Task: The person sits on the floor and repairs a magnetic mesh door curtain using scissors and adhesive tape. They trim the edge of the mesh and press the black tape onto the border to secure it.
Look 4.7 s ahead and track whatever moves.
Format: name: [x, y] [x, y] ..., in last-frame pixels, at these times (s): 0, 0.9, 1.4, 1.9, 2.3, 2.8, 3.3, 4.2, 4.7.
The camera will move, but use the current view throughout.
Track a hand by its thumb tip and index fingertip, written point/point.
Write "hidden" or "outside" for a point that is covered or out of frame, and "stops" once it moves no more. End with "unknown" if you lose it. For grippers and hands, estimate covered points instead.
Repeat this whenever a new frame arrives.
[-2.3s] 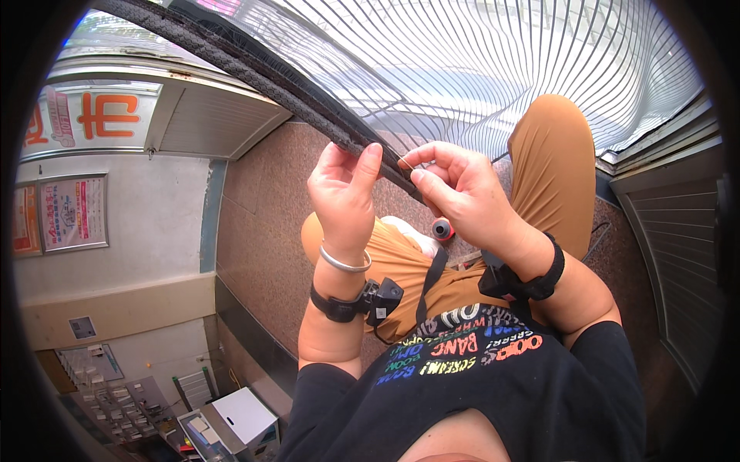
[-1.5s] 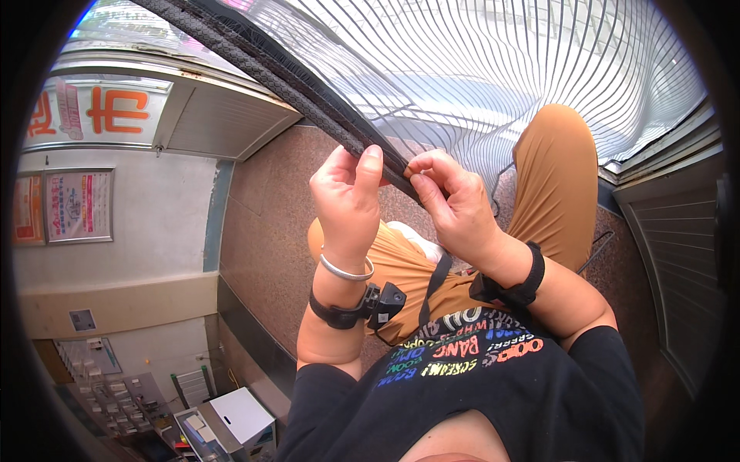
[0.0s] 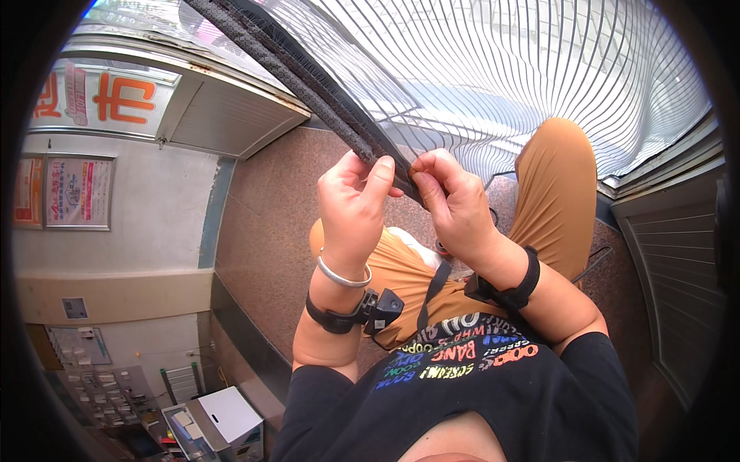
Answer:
striped mesh curtain panel with black border: [462, 83] [471, 78] [475, 66] [471, 57] [465, 61] [458, 53] [456, 70] [485, 65] [490, 61]
sewing needle with black thread: [412, 170] [418, 164] [418, 162] [396, 152] [388, 149] [390, 151] outside hidden hidden
left hand: [389, 157]/[396, 155] [398, 155]/[406, 152] [397, 150]/[403, 147] [405, 160]/[407, 150] [400, 157]/[403, 149] [401, 157]/[402, 149] [404, 159]/[403, 151] [383, 141]/[389, 132] [390, 135]/[390, 120]
right hand: [419, 176]/[417, 171] [419, 171]/[426, 160] [417, 170]/[422, 161] [410, 153]/[414, 143] [400, 146]/[402, 142] [401, 152]/[405, 142] outside unknown

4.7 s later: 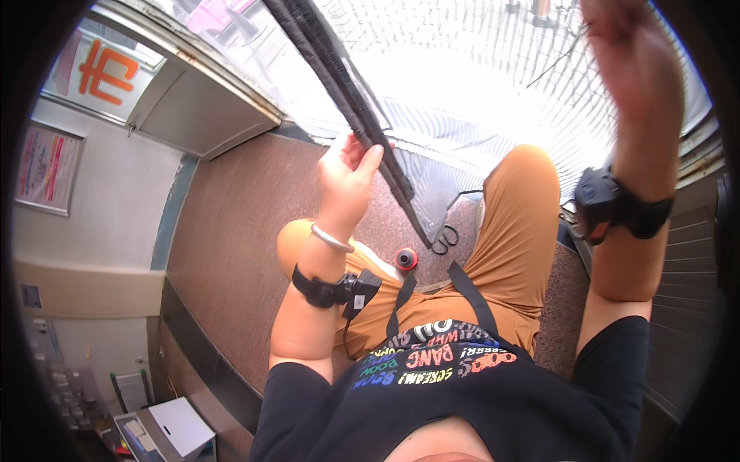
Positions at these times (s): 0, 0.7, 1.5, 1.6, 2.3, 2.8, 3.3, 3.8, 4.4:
striped mesh curtain panel with black border: [486, 90] [529, 43] [529, 43] [529, 43] [529, 43] [529, 43] [529, 43] [502, 41] [550, 40]
sewing needle with black thread: hidden outside [579, 87] [579, 88] [585, 117] [512, 38] [458, 107] [521, 256] [422, 158]
left hand: [378, 146]/[379, 131] [462, 141]/[474, 125] [492, 150]/[497, 138] [491, 150]/[494, 140] [456, 157]/[463, 153] [385, 130]/[387, 130] [349, 127]/[352, 119] [358, 78]/[362, 66] [352, 110]/[364, 87]

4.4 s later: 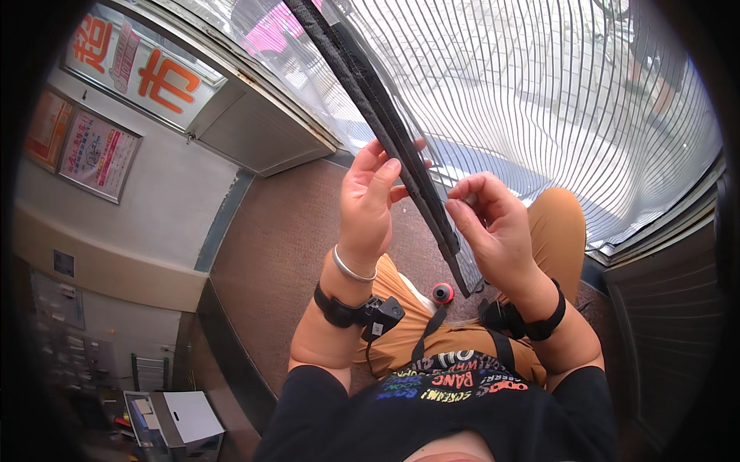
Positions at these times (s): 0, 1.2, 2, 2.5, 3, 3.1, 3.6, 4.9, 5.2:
striped mesh curtain panel with black border: [515, 110] [520, 134] [494, 110] [505, 125] [501, 129] [500, 130] [513, 129] [500, 154] [495, 157]
sewing needle with black thread: [446, 201] [449, 214] [434, 221] [438, 225] [435, 226] [435, 227] hidden [433, 207] [431, 210]
left hand: [390, 156]/[402, 135] [391, 157]/[408, 144] [371, 157]/[400, 142] [364, 150]/[400, 139] [354, 152]/[390, 137] [348, 152]/[389, 138] [364, 160]/[397, 147] [407, 178]/[408, 163] [407, 179]/[408, 165]
right hand: [450, 208]/[452, 198] [456, 220]/[446, 203] [441, 226]/[437, 217] [443, 232]/[438, 225] [440, 232]/[435, 225] [440, 232]/[435, 225] [410, 219]/[424, 199] [439, 213]/[435, 215] [438, 216]/[434, 215]

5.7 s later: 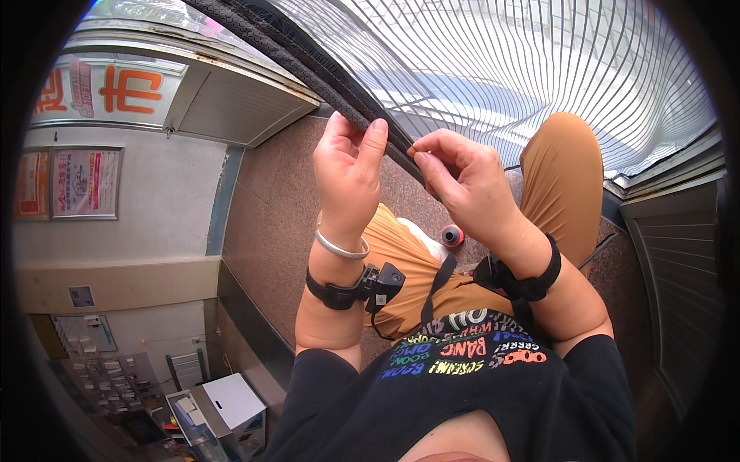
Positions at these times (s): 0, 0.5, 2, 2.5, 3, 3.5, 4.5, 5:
striped mesh curtain panel with black border: [472, 72] [472, 72] [476, 56] [475, 54] [479, 45] [475, 35] [500, 8] [482, 1]
sewing needle with black thread: [413, 152] [412, 149] [406, 146] [398, 147] [401, 147] [399, 143] [393, 136] [400, 115]
left hand: [379, 123]/[380, 107] [380, 122]/[382, 108] [372, 114]/[366, 118] [369, 116]/[362, 122] [371, 120]/[367, 124] [373, 121]/[370, 124] [381, 121]/[378, 123] [380, 120]/[378, 117]
right hand: [423, 161]/[418, 158] [423, 159]/[411, 154] [413, 148]/[413, 146] [409, 150]/[407, 147] [405, 152]/[406, 150] [404, 148]/[405, 145] [395, 140]/[411, 135] [406, 119]/[407, 106]

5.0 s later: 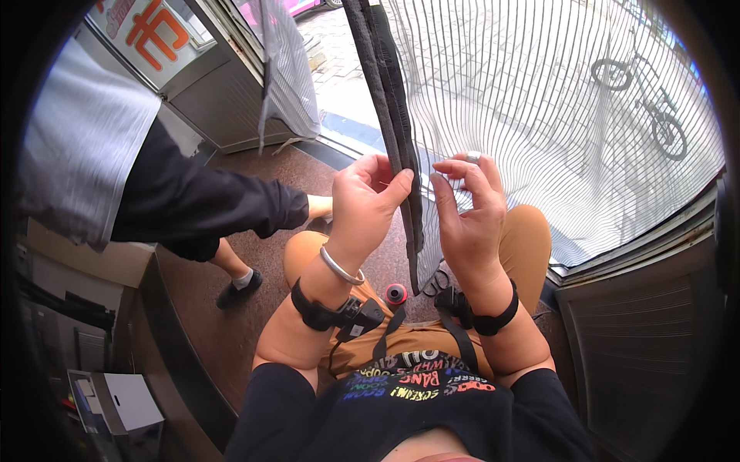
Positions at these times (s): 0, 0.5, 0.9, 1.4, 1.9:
sewing needle with black thread: [431, 174] [413, 174] [425, 173] [414, 193] [416, 189]
right hand: [434, 179]/[440, 170] [425, 174]/[432, 168] [432, 177]/[436, 174] [422, 199]/[427, 198] [420, 193]/[426, 193]

